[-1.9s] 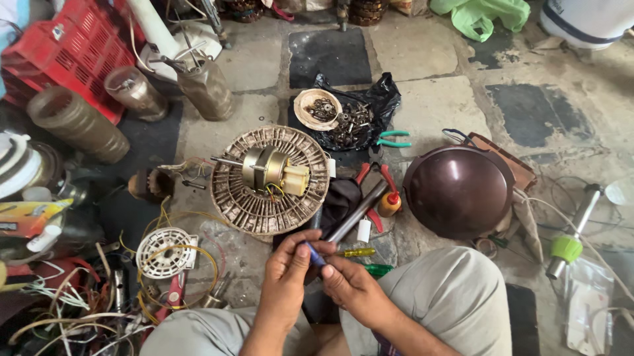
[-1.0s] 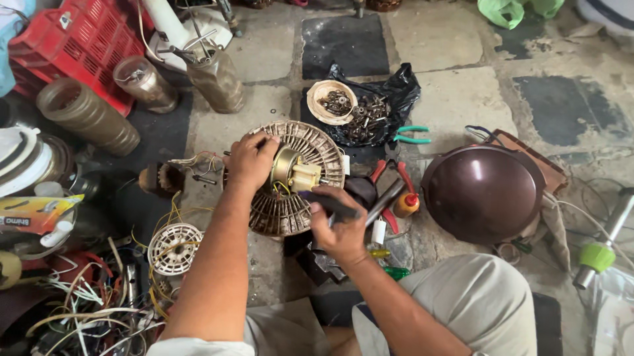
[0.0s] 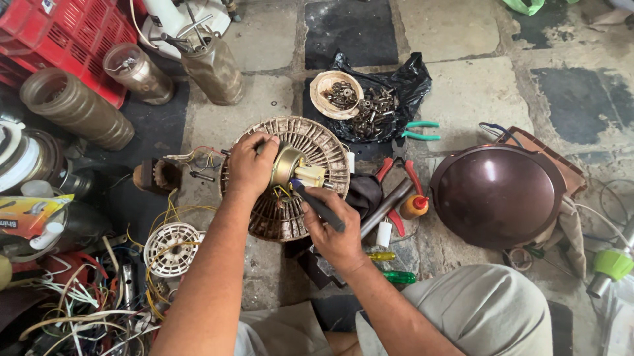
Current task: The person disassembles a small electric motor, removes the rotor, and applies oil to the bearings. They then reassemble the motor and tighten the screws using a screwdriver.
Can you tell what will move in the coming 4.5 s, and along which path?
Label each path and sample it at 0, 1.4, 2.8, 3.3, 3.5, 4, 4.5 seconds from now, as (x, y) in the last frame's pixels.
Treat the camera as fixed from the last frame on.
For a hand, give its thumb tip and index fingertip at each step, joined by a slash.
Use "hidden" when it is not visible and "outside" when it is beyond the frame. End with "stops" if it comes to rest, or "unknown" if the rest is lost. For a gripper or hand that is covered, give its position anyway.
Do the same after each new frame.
green-handled screwdriver: (397, 277) hidden (367, 265) (359, 229) (356, 225) (355, 220) (351, 225)
black marker pen: (319, 207) (374, 305) (306, 294) stops
blue marker cap: hidden (309, 292) hidden (282, 274) stops
left hand: (275, 139)/(273, 141) (295, 292)/(307, 279) (269, 258)/(256, 245) (305, 178)/(292, 146) (298, 208)/(289, 148) (301, 199)/(290, 148) (299, 198)/(291, 149)
right hand: (305, 205)/(310, 191) (379, 320)/(376, 300) (385, 269)/(386, 264) (364, 242)/(356, 217) (361, 233)/(359, 211) (360, 229)/(358, 212) (363, 221)/(353, 225)

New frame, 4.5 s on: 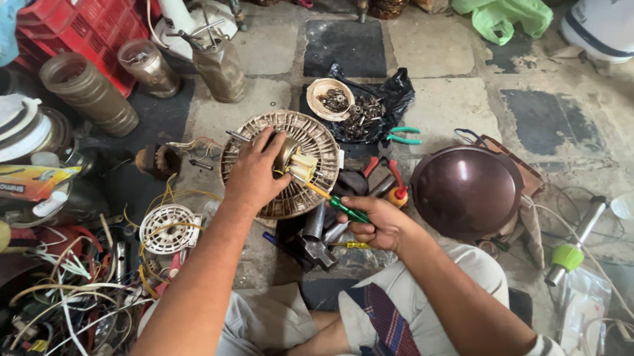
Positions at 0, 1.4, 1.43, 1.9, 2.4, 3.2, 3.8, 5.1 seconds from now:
green-handled screwdriver: (335, 202) (334, 196) (334, 196) (333, 196) (333, 196) (326, 193) (384, 188) (347, 183)
left hand: (289, 178)/(285, 132) (283, 178)/(279, 140) (283, 177)/(280, 143) (288, 179)/(290, 167) (290, 178)/(291, 170) (287, 176)/(284, 169) (290, 182)/(291, 174) (289, 133)/(279, 126)
right hand: (346, 200)/(337, 206) (354, 195)/(350, 194) (354, 196)/(348, 194) (341, 199)/(340, 190) (328, 199)/(333, 190) (325, 196)/(328, 188) (376, 171)/(371, 170) (347, 192)/(350, 177)

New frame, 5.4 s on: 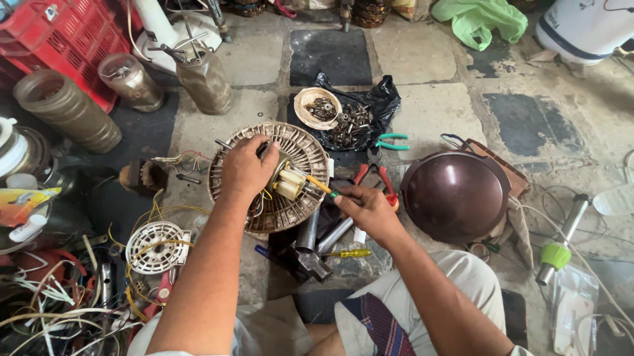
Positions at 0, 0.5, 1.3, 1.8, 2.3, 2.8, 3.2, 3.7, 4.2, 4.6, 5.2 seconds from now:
brass-coloured electric motor: (270, 166) (270, 168) (267, 168) (267, 167) (263, 166) (255, 167) (254, 169) (255, 171) (257, 170) (257, 171) (227, 192)
cream plastic gearbox housing: (290, 184) (290, 185) (287, 185) (286, 186) (287, 179) (281, 171) (279, 173) (279, 174) (280, 174) (281, 174) (255, 208)
green-handled screwdriver: (334, 195) (332, 197) (330, 204) (326, 205) (333, 189) (329, 177) (326, 176) (323, 174) (325, 175) (333, 173) (321, 203)
left hand: (275, 145)/(266, 137) (275, 145)/(266, 137) (272, 149)/(266, 140) (272, 149)/(265, 140) (261, 148)/(255, 138) (249, 154)/(240, 142) (255, 162)/(265, 151) (264, 168)/(268, 158) (265, 169)/(270, 157) (267, 168)/(269, 159) (233, 219)/(234, 210)
right hand: (338, 200)/(337, 196) (338, 202)/(334, 200) (339, 202)/(327, 207) (335, 195)/(320, 205) (364, 186)/(353, 184) (348, 180)/(348, 168) (347, 177)/(343, 169) (347, 179)/(345, 166) (344, 178)/(342, 165) (353, 180)/(353, 166) (327, 218)/(327, 198)

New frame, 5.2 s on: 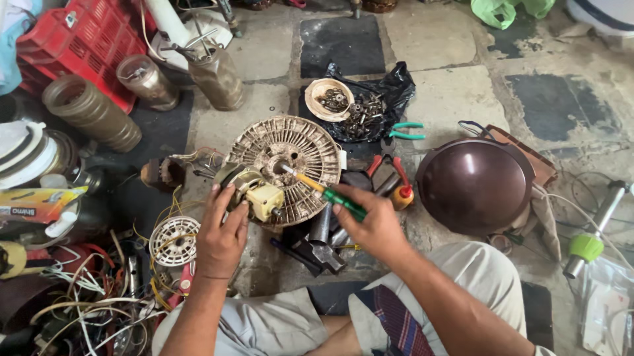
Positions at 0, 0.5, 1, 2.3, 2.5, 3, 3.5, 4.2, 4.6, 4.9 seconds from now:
brass-coloured electric motor: (239, 185) (242, 182) (244, 184) (248, 176) (243, 174) stops
cream plastic gearbox housing: (266, 201) (271, 196) (271, 196) (275, 187) stops
green-handled screwdriver: (330, 195) (315, 203) (317, 197) (319, 181) (318, 179) (311, 182) (313, 182) (316, 181) (317, 184) (318, 188)
left hand: (245, 212)/(245, 203) (249, 211)/(252, 199) (246, 211)/(251, 199) (257, 198)/(242, 171) (255, 201)/(251, 189) (256, 204)/(251, 194) (254, 204)/(251, 194) (250, 204)/(250, 195) (254, 205)/(250, 195) (255, 203)/(250, 197)
right hand: (337, 209)/(336, 190) (323, 217)/(322, 198) (326, 201)/(317, 193) (345, 173)/(339, 168) (340, 182)/(341, 172) (329, 188)/(331, 173) (333, 184)/(334, 172) (336, 180)/(336, 170) (334, 191)/(333, 173) (336, 193)/(331, 173)

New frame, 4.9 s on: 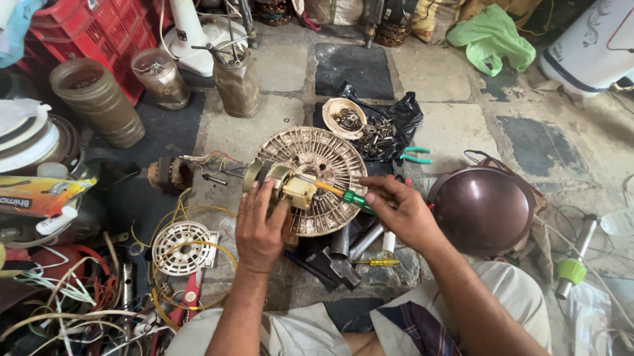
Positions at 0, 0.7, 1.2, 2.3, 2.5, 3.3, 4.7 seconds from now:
brass-coloured electric motor: (267, 181) (268, 183) (268, 183) (270, 179) (269, 183) (264, 177) (305, 227)
cream plastic gearbox housing: (299, 192) (301, 191) (301, 191) (301, 186) (296, 187) (338, 175) (333, 176)
green-handled screwdriver: (349, 197) (368, 234) (372, 287) (363, 291) stops
left hand: (288, 206)/(283, 200) (286, 237)/(301, 230) (306, 235)/(309, 229) (261, 205)/(263, 150) (255, 199)/(268, 150) (273, 204)/(250, 154) (327, 275)/(308, 230)
right hand: (369, 202)/(362, 183) (387, 238)/(380, 220) (382, 291)/(373, 279) (317, 202)/(319, 163) (286, 207)/(297, 168) (332, 190)/(340, 151) (387, 254)/(375, 270)

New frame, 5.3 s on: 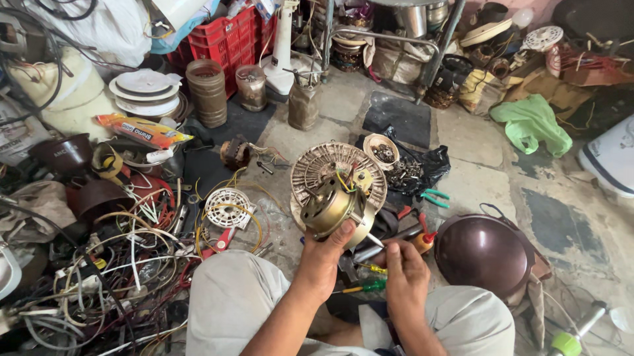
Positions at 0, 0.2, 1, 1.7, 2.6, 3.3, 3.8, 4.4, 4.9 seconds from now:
brass-coloured electric motor: (337, 214) (339, 215) (332, 223) (334, 224) (331, 189) (327, 186) (343, 204) (353, 206) (348, 204)
cream plastic gearbox housing: (363, 179) (363, 179) (363, 179) (363, 179) (363, 179) (414, 192) (417, 216) (418, 223) (416, 224)
left hand: (349, 225)/(341, 203) (351, 231)/(345, 207) (328, 223)/(336, 212) (329, 225)/(340, 213) (327, 194)/(339, 184) (351, 202)/(312, 178) (364, 221)/(325, 188) (369, 223)/(332, 185) (368, 222)/(327, 187)
right hand: (389, 245)/(382, 247) (397, 242)/(380, 258) (381, 257)/(370, 271) (389, 257)/(376, 273) (369, 228)/(369, 225) (428, 189)/(418, 189) (444, 219)/(415, 211) (443, 228)/(421, 211) (440, 228)/(409, 218)

